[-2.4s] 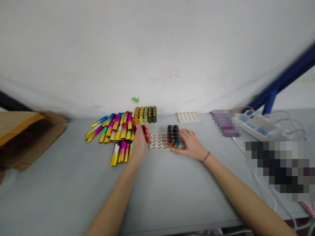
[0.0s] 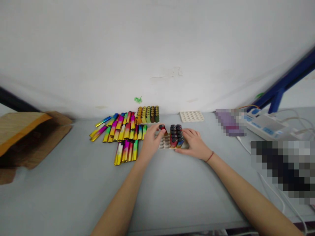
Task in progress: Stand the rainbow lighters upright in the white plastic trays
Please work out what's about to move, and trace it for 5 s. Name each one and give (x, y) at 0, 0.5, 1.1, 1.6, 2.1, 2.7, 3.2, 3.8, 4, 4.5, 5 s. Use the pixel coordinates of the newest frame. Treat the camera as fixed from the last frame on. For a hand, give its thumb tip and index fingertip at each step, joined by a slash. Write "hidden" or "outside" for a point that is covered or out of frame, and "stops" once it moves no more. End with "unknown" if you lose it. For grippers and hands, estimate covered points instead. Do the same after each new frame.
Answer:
green and gold lighter: (135, 150) (135, 150) (135, 150) (135, 150) (138, 146) (149, 132) (143, 136) (141, 137) (140, 137) (139, 137) (152, 133)
left hand: (164, 130)/(164, 126) (166, 131)/(168, 127) (166, 132)/(167, 126) (128, 139)/(127, 142) (141, 147)/(137, 149) (154, 130)/(153, 130) (136, 123)/(148, 136) (138, 130)/(143, 139) (137, 129)/(143, 139) (135, 129)/(142, 137) (156, 133)/(156, 129)

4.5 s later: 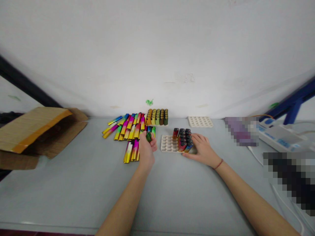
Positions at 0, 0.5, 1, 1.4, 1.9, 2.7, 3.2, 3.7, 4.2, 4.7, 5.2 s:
green and gold lighter: (149, 137) (162, 135) (170, 137) (175, 136) stops
magenta and gold lighter: (134, 151) (134, 151) (134, 151) (134, 151) (135, 149) (140, 137) (150, 137) (151, 139) (150, 139) (153, 137) (170, 137)
left hand: (146, 129)/(151, 138) (165, 135)/(165, 132) (173, 138)/(174, 132) (173, 138)/(176, 132) (141, 143)/(133, 145) (140, 133)/(140, 138) (152, 128)/(152, 130) (147, 130)/(152, 141) (147, 130)/(152, 141) (149, 128)/(156, 135) (171, 138)/(173, 135)

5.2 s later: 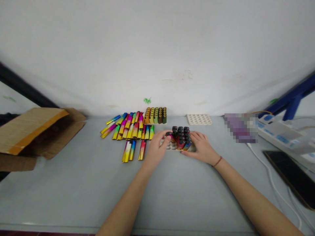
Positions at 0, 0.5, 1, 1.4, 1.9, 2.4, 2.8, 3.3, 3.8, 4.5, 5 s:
magenta and gold lighter: (168, 135) (174, 137) stops
red and gold lighter: (142, 150) (142, 150) (143, 144) (144, 145) (153, 136) (150, 138) (149, 138) (149, 137) (163, 135) (170, 140) (173, 139)
left hand: (170, 136)/(172, 133) (172, 139)/(173, 133) (147, 139)/(145, 142) (146, 146)/(141, 146) (154, 126)/(154, 130) (148, 131)/(152, 142) (147, 132)/(151, 141) (147, 131)/(150, 140) (167, 135)/(167, 133) (173, 142)/(175, 138) (174, 142)/(174, 139)

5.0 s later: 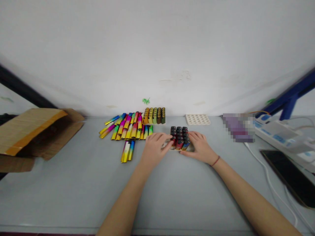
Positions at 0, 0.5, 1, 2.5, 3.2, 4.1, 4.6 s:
silver and gold lighter: (126, 152) (126, 149) (132, 137) (150, 139) (151, 139) (168, 143) (172, 144)
left hand: (172, 142)/(172, 139) (132, 145)/(123, 147) (135, 134)/(134, 136) (148, 130)/(152, 142) (147, 128)/(155, 136) (171, 145)/(173, 141) (171, 145)/(173, 142)

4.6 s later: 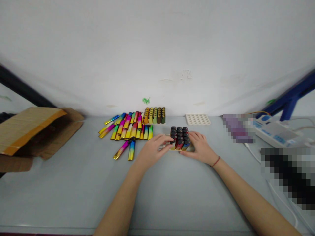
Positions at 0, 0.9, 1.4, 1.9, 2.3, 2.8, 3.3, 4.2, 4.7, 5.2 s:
blue and gold lighter: (131, 150) (135, 145) (148, 139) (154, 133) (150, 138) (144, 138) (143, 138) (160, 129) (165, 131) (167, 131)
left hand: (171, 145)/(173, 142) (139, 145)/(135, 144) (149, 129)/(150, 133) (163, 131)/(157, 133) (144, 124)/(153, 136) (142, 132)/(146, 138) (141, 133)/(145, 138) (160, 130)/(160, 125) (165, 132)/(166, 126) (164, 133)/(168, 126)

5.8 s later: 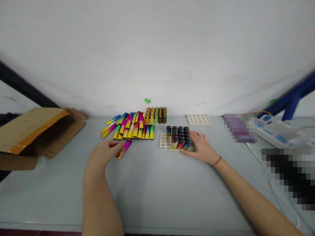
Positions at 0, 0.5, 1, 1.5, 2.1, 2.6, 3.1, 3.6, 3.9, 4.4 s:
magenta and gold lighter: (124, 149) (126, 142) (144, 137) (153, 139) (151, 138) (150, 139) (149, 138) (159, 132) (164, 134) (167, 134)
left hand: (124, 143)/(120, 147) (132, 142)/(128, 145) (143, 128)/(147, 132) (150, 128)/(155, 139) (148, 133)/(152, 139) (147, 132)/(151, 138) (144, 129)/(151, 137) (162, 133)/(162, 130) (165, 135)/(166, 131) (165, 135)/(166, 130)

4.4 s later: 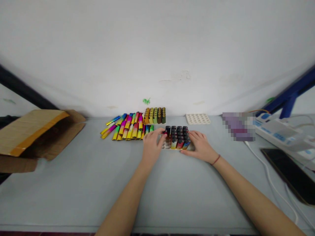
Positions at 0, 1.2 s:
left hand: (165, 135)/(165, 130) (113, 130)/(109, 130)

